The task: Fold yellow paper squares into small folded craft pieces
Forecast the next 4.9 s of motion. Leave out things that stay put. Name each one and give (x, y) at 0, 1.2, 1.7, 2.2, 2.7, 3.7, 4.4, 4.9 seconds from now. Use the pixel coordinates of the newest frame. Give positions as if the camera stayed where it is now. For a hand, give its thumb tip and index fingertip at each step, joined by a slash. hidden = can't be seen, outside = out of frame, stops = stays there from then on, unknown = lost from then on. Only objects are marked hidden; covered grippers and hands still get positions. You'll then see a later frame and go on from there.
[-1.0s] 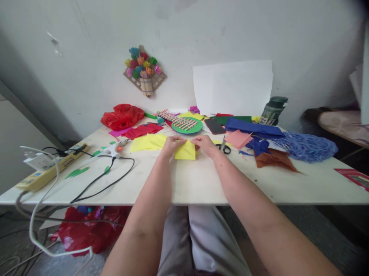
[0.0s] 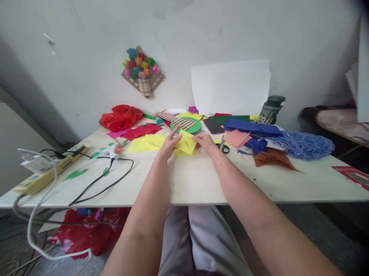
left hand: (182, 136)/(181, 127) (185, 142)/(186, 136) (186, 143)/(186, 139) (185, 141)/(183, 138) (183, 141)/(179, 130) (183, 143)/(184, 137) stops
right hand: (192, 137)/(194, 141) (190, 136)/(194, 139) (190, 137)/(193, 140) (194, 133)/(192, 127) (191, 147)/(183, 137) (189, 145)/(184, 141) (186, 142)/(188, 142) (187, 141)/(189, 142)

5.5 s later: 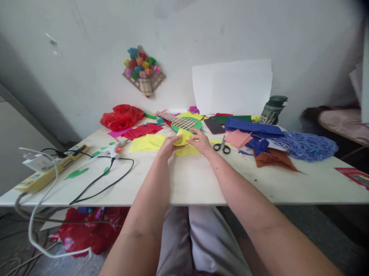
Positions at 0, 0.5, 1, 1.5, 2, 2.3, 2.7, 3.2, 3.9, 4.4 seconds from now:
yellow paper square: (184, 137) (183, 136) (183, 136) (184, 136) (187, 139) (188, 139) (191, 134) (190, 135) (187, 138) (184, 137)
left hand: (182, 137)/(185, 137) (184, 140)/(183, 137) (183, 139)/(183, 135) (183, 139)/(184, 136) (187, 143)/(188, 138) (188, 142)/(188, 134) (184, 138)/(180, 134) (184, 137)/(178, 130) (187, 141)/(187, 140) (184, 138)/(184, 136)
right hand: (188, 140)/(189, 142) (188, 139)/(188, 140) (190, 138)/(192, 140) (189, 139)/(193, 141) (192, 139)/(192, 138) (191, 141)/(191, 142) (194, 135)/(194, 137) (193, 136)/(193, 138) (189, 141)/(190, 141) (189, 141)/(190, 143)

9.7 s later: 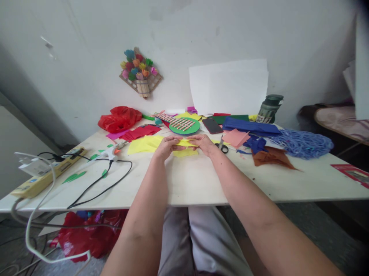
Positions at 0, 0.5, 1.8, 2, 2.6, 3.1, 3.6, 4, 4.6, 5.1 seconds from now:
right hand: (189, 142)/(186, 138) (189, 140)/(186, 140) (189, 140)/(190, 144) (190, 139)/(190, 144) (187, 145)/(190, 147) stops

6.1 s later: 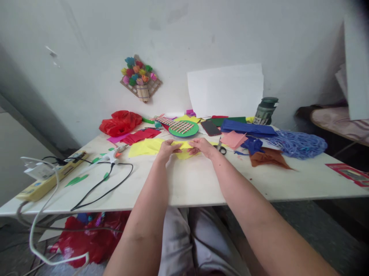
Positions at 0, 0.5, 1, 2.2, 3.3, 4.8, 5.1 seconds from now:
left hand: (182, 145)/(179, 145) (183, 145)/(181, 146) (180, 143)/(177, 145) (183, 146)/(184, 143) (179, 146)/(181, 142) (174, 137)/(176, 140) (182, 141)/(181, 144)
right hand: (188, 144)/(189, 146) (188, 145)/(189, 145) (193, 136)/(192, 141) (189, 144)/(189, 143) (191, 143)/(188, 141) (189, 141)/(189, 138) (185, 142)/(185, 139)

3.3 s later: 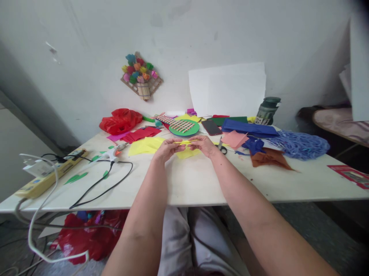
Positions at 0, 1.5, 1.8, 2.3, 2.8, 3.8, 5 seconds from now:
left hand: (179, 145)/(181, 141) (175, 135)/(177, 139) (182, 140)/(181, 143) (179, 140)/(178, 142) (179, 141)/(179, 142) (179, 139)/(178, 141) (183, 140)/(180, 145)
right hand: (191, 143)/(189, 140) (190, 140)/(189, 137) (186, 141)/(186, 138) (190, 137)/(190, 143) (187, 141)/(190, 146) (186, 144)/(187, 148) (185, 143)/(185, 146)

